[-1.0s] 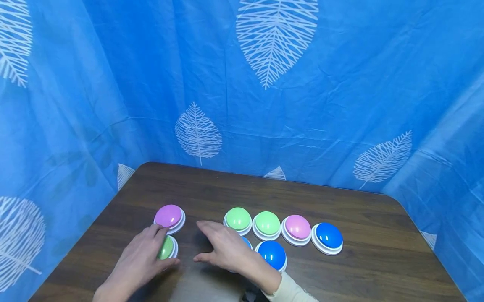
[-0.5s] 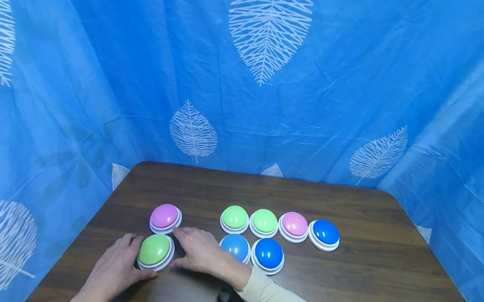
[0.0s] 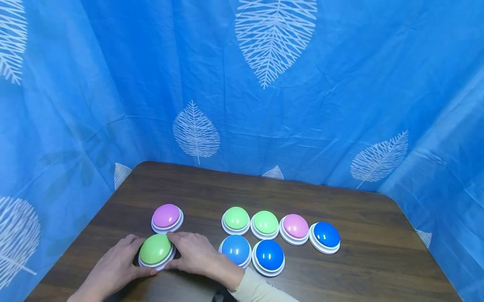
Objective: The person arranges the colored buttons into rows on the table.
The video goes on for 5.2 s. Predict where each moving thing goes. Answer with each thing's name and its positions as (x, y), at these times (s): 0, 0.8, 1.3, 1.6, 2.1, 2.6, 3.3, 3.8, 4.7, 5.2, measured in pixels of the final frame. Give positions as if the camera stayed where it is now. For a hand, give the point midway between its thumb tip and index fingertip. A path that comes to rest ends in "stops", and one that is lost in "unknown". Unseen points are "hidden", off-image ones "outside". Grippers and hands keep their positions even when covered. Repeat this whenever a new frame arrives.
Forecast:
green dome button with white base: (157, 252) (193, 242) (252, 241) (286, 249) (311, 269) (310, 273) (306, 268) (306, 265) stops
left hand: (154, 260) (192, 248) (248, 246) (281, 253) (303, 272) (303, 278) (298, 272) (296, 270) (293, 264) (270, 250)
right hand: (166, 251) (202, 243) (261, 245) (294, 255) (317, 273) (316, 279) (312, 274) (311, 272) (305, 263) (280, 244)

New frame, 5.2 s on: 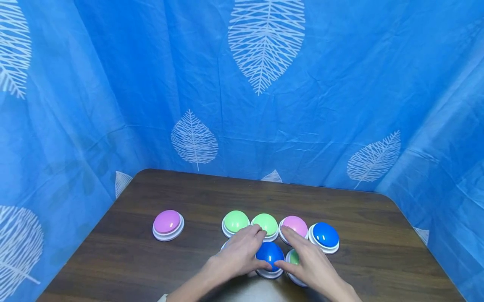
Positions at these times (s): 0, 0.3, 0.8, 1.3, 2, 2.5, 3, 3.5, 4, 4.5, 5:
pink dome button with white base: (168, 225) (168, 225) (168, 225) (168, 225) (167, 224) (167, 223) (168, 218) (181, 214) (218, 217) (250, 223) (284, 235)
left hand: (270, 252) (243, 239) (189, 227) (167, 231) (163, 230) (163, 229) (165, 225) (179, 219) (216, 223) (247, 228) (280, 240)
right hand: (279, 247) (255, 234) (211, 229) (188, 232) (176, 228) (172, 226) (173, 218) (188, 214) (225, 217) (258, 224) (292, 238)

